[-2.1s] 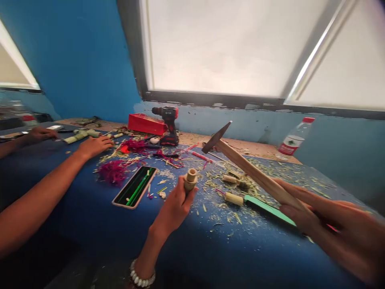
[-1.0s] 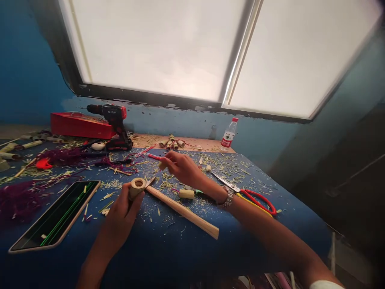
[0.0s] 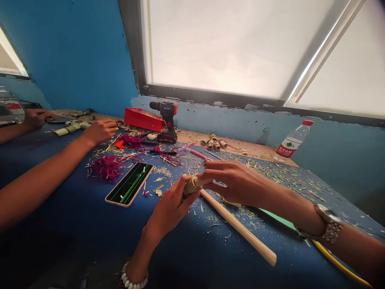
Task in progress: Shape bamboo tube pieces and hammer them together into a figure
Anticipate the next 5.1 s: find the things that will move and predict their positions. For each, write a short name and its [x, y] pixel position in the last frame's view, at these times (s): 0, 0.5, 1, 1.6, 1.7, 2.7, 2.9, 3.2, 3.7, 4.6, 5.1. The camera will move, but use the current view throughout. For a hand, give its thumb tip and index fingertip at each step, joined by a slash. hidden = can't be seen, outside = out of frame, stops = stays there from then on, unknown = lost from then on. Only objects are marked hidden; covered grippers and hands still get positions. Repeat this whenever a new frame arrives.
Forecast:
wooden-handled hammer: [232, 219] [232, 219] [232, 219] [232, 219] [232, 219] [232, 219] [232, 219] [232, 219] [232, 219] [232, 219] [224, 212]
wide bamboo tube with notched rim: [191, 187] [194, 188] [196, 187] [198, 188] [197, 187] [193, 198] [195, 202] [196, 203] [200, 204] [191, 192] [185, 182]
short narrow bamboo tube: [205, 181] [202, 183] [205, 181] [208, 183] [207, 183] [205, 194] [207, 199] [208, 200] [210, 202] [206, 178] [187, 168]
left hand: [197, 191]/[196, 186] [201, 192]/[200, 186] [201, 192]/[200, 187] [202, 194]/[200, 186] [202, 194]/[201, 186] [204, 206]/[197, 201] [206, 211]/[200, 201] [206, 210]/[201, 200] [208, 214]/[201, 201] [203, 187]/[204, 191] [192, 178]/[190, 175]
right hand: [204, 185]/[201, 185] [211, 185]/[207, 191] [208, 183]/[213, 187] [210, 183]/[211, 185] [210, 184]/[211, 184] [208, 196]/[208, 193] [212, 202]/[214, 201] [211, 203]/[213, 200] [212, 209]/[217, 207] [198, 163]/[203, 174] [224, 213]/[233, 216]

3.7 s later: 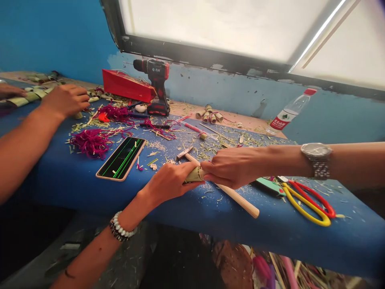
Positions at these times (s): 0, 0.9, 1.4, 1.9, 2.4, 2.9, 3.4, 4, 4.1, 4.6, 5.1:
wooden-handled hammer: [224, 188] [224, 188] [216, 181] [253, 153] [277, 128] [253, 149] [257, 143] [260, 146] [259, 150] [259, 152] [215, 174]
wide bamboo tube with notched rim: [194, 175] [186, 164] [179, 155] [184, 153] [197, 146] [196, 147] [197, 148] [198, 147] [197, 148] [195, 148] [172, 148]
short narrow bamboo tube: [205, 173] [201, 150] [181, 141] [179, 135] [202, 135] [201, 138] [202, 138] [203, 137] [202, 137] [201, 137] [176, 133]
left hand: [202, 184]/[196, 172] [198, 160]/[199, 164] [188, 151]/[184, 148] [190, 144]/[191, 143] [207, 148]/[202, 148] [207, 149]/[201, 149] [207, 151]/[202, 152] [208, 151]/[202, 152] [207, 151]/[202, 152] [205, 148]/[199, 151] [183, 143]/[176, 145]
right hand: [206, 179]/[211, 177] [195, 134]/[199, 146] [217, 181]/[224, 184] [258, 166]/[260, 160] [293, 152]/[282, 155] [274, 162]/[264, 161] [272, 160]/[263, 159] [274, 163]/[265, 162] [274, 165]/[265, 164] [266, 165]/[263, 175] [217, 175]/[214, 183]

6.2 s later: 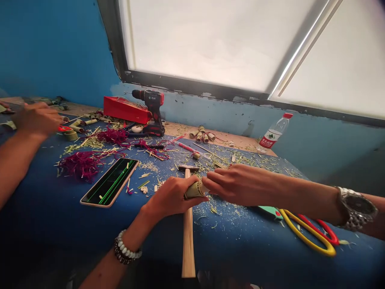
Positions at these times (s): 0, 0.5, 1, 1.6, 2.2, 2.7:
wide bamboo tube with notched rim: [194, 189] [197, 188] [189, 188] [176, 190] [185, 189] [190, 188]
short narrow bamboo tube: [205, 186] [208, 184] [228, 164] [212, 192] [190, 185] [201, 183]
left hand: [206, 200]/[196, 191] [205, 195]/[196, 188] [205, 197]/[194, 184] [183, 209]/[182, 188] [200, 201]/[191, 190] [205, 197]/[194, 187]
right hand: [213, 187]/[212, 190] [211, 189]/[215, 191] [223, 175]/[230, 178] [214, 194]/[206, 178] [206, 191]/[188, 196] [207, 190]/[205, 189]

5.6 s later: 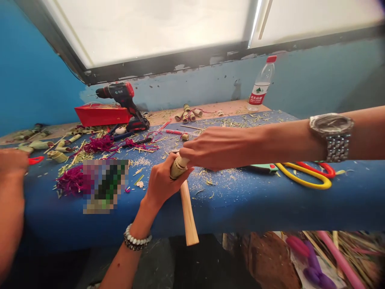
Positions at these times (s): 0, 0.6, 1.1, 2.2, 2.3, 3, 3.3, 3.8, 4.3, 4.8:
wide bamboo tube with notched rim: [177, 168] [179, 171] [168, 168] [180, 192] [180, 192] [180, 196] [180, 196] [176, 195] [171, 168] [176, 203]
short narrow bamboo tube: [183, 160] [184, 164] [194, 152] [127, 177] [127, 176] [126, 189] [137, 164] [145, 167] [187, 144] [129, 171]
left hand: [192, 168]/[182, 165] [192, 172]/[185, 167] [185, 168]/[173, 168] [198, 194]/[180, 184] [197, 194]/[181, 184] [197, 197]/[180, 187] [197, 200]/[180, 186] [193, 197]/[178, 185] [183, 167]/[174, 166] [194, 204]/[177, 191]
right hand: [198, 160]/[195, 164] [196, 161]/[193, 169] [196, 164]/[187, 157] [128, 175]/[126, 178] [128, 175]/[125, 177] [129, 189]/[100, 199] [138, 165]/[121, 165] [146, 167]/[131, 168] [176, 152]/[175, 148] [130, 177]/[118, 182]

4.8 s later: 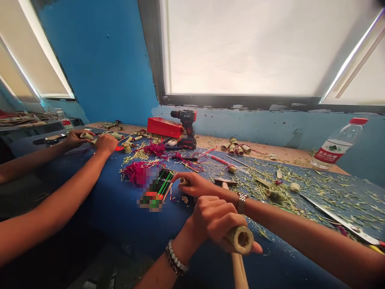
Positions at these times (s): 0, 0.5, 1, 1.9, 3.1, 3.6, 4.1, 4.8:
wide bamboo tube with notched rim: [239, 238] [231, 197] [236, 199] [236, 198] [238, 204] [238, 206] [239, 206] [237, 202]
short narrow bamboo tube: [184, 181] [249, 172] [254, 194] [253, 195] [254, 201] [254, 201] [256, 203] [256, 199]
left hand: [266, 250]/[241, 224] [246, 199]/[232, 192] [252, 204]/[237, 196] [248, 203]/[235, 199] [240, 202]/[235, 203] [243, 204]/[237, 204] [243, 206]/[238, 204] [243, 202]/[235, 201]
right hand: [183, 187]/[173, 187] [246, 176]/[243, 172] [252, 201]/[245, 197] [249, 197]/[244, 192] [258, 205]/[249, 200] [253, 208]/[253, 207] [252, 210]/[255, 212] [248, 203]/[255, 211]

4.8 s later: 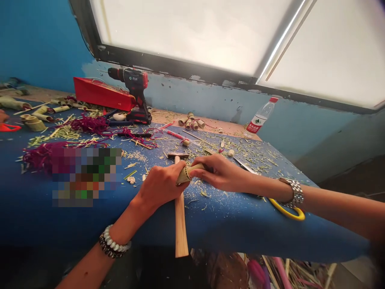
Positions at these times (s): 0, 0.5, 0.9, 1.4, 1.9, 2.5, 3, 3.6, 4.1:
wide bamboo tube with notched rim: [183, 175] [178, 173] [177, 171] [181, 175] [182, 175] [181, 174] [183, 177] [166, 173] [170, 186]
short narrow bamboo tube: [196, 169] [188, 168] [185, 165] [190, 169] [193, 168] [193, 169] [190, 173] [170, 152] [182, 173]
left hand: [187, 174]/[181, 174] [191, 177]/[182, 175] [190, 176]/[183, 173] [190, 176]/[185, 171] [188, 178]/[182, 175] [186, 176]/[182, 168] [186, 176]/[185, 165] [184, 168]/[174, 174] [184, 189]/[176, 193]
right hand: [188, 174]/[194, 181] [196, 165]/[192, 167] [194, 166]/[189, 165] [198, 171]/[194, 171] [187, 173]/[199, 176] [181, 131]/[172, 157] [175, 141]/[172, 169] [169, 121]/[159, 137] [188, 159]/[192, 169]

